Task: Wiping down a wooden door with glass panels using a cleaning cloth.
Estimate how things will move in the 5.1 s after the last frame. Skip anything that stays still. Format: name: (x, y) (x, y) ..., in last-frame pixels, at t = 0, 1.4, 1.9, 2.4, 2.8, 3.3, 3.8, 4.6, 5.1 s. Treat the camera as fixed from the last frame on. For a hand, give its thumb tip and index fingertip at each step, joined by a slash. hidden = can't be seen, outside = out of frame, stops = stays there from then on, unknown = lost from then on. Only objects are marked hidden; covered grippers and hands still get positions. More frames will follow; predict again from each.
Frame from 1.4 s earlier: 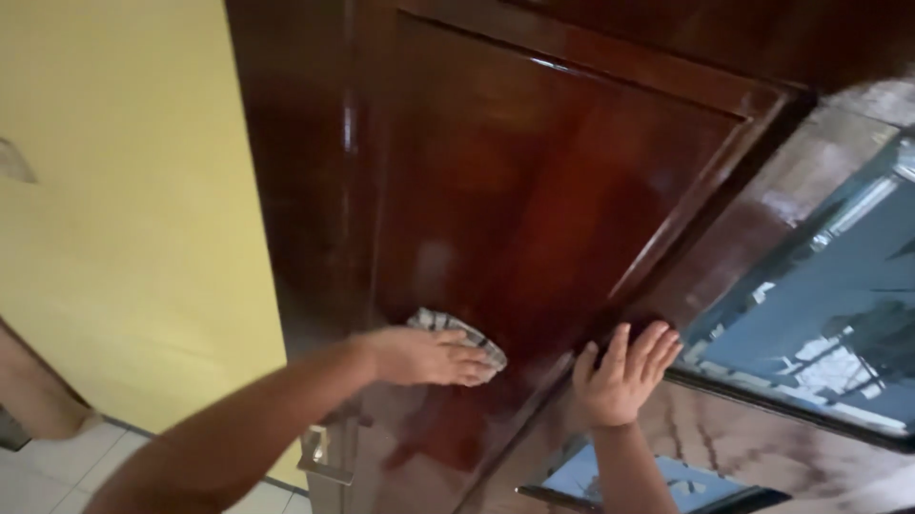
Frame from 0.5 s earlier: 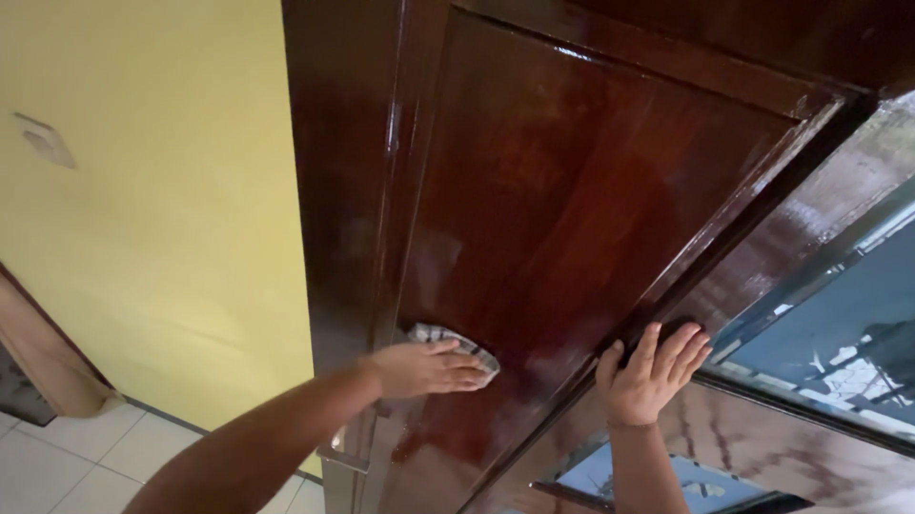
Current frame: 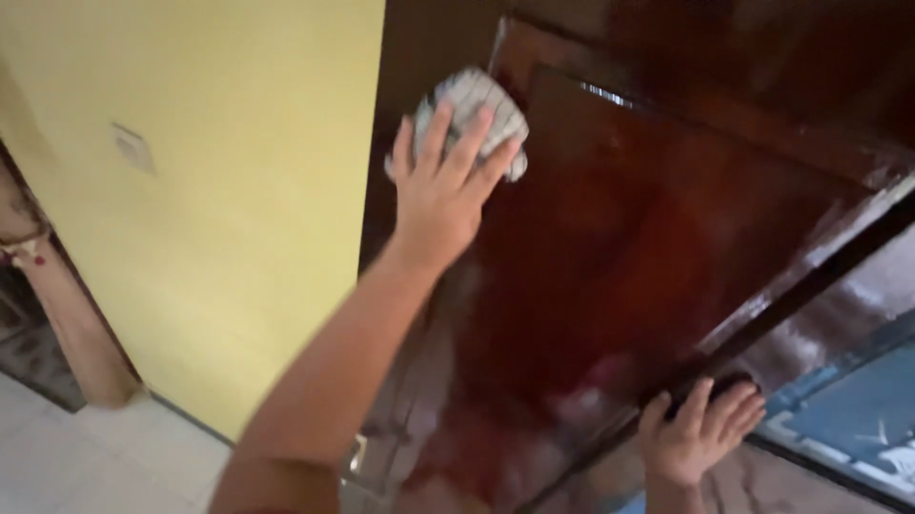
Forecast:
checkered cleaning cloth: (463, 126) (437, 180) (397, 285) outside outside outside outside outside outside
left hand: (490, 162)/(517, 139) (457, 219)/(484, 204) (415, 315)/(435, 301) outside outside outside outside outside outside
right hand: (668, 392)/(711, 374) (671, 387)/(715, 371) (654, 384)/(693, 365) (648, 393)/(687, 375) (644, 384)/(672, 370) (645, 423)/(645, 410) outside outside outside

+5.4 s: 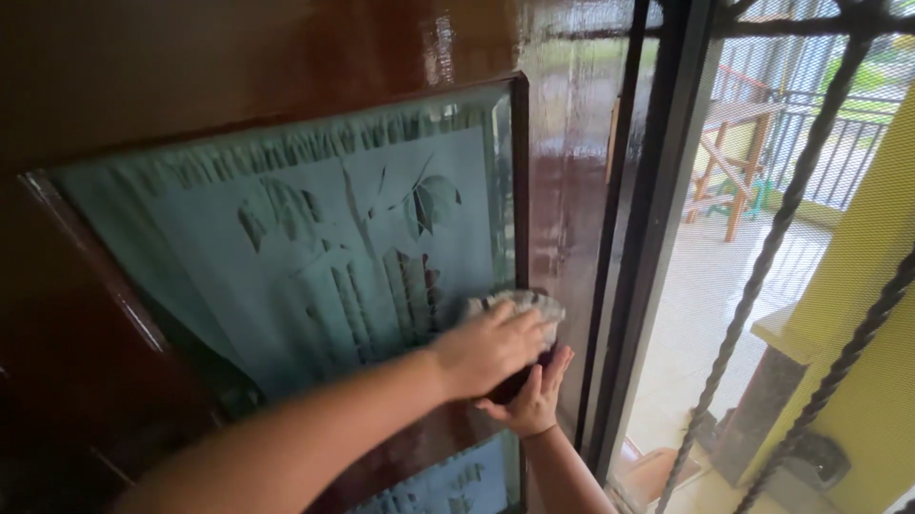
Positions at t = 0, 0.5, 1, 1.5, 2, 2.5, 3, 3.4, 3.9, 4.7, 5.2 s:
checkered cleaning cloth: (515, 317) (469, 249) (383, 160) (411, 353) (320, 282) (253, 271) (290, 407) (216, 213) (457, 145) (468, 339) (345, 328)
left hand: (519, 357)/(543, 332) (487, 295)/(516, 257) (413, 227)/(450, 189) (413, 394)/(443, 372) (330, 318)/(376, 288) (238, 312)/(316, 282) (287, 445)/(321, 413) (231, 230)/(268, 209) (470, 169)/(495, 124) (492, 365)/(497, 339) outside
right hand: (477, 405)/(537, 365) (476, 403)/(519, 349) (476, 403)/(519, 350) (476, 403)/(517, 351) (472, 400)/(514, 349) (471, 403)/(510, 351) (469, 405)/(507, 354) (470, 401)/(508, 350) (477, 397)/(518, 346) (485, 411)/(521, 373) (311, 375)/(358, 317)

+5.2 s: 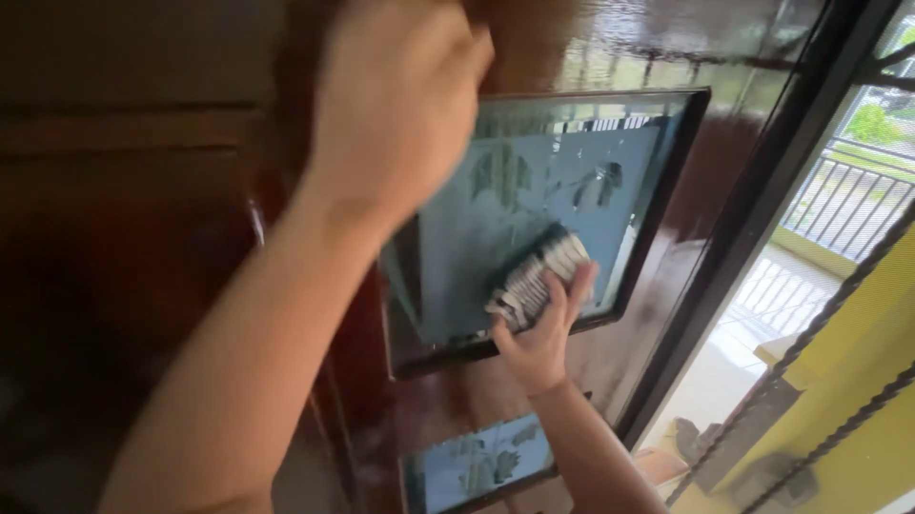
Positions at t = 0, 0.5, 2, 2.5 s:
checkered cleaning cloth: (539, 277) (444, 166) (408, 127) (392, 124)
left hand: (462, 73)/(471, 66) outside (312, 10)/outside outside
right hand: (500, 312)/(554, 269) (394, 218)/(404, 131) (396, 182)/(382, 111) (389, 180)/(375, 100)

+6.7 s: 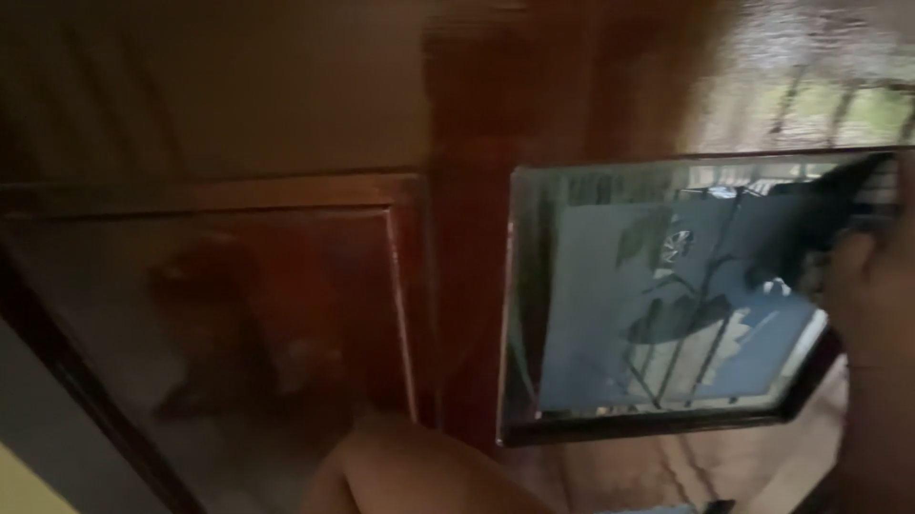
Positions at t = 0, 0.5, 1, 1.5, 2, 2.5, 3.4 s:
checkered cleaning cloth: (855, 246) (846, 320) (780, 461) (695, 446) (623, 452) (573, 481) (516, 488)
right hand: (859, 245)/(882, 176) (826, 331)/(890, 275) (762, 460)/(826, 424) (670, 474)/(671, 442) (607, 472)/(594, 440) (548, 507)/(533, 480) outside/(473, 486)

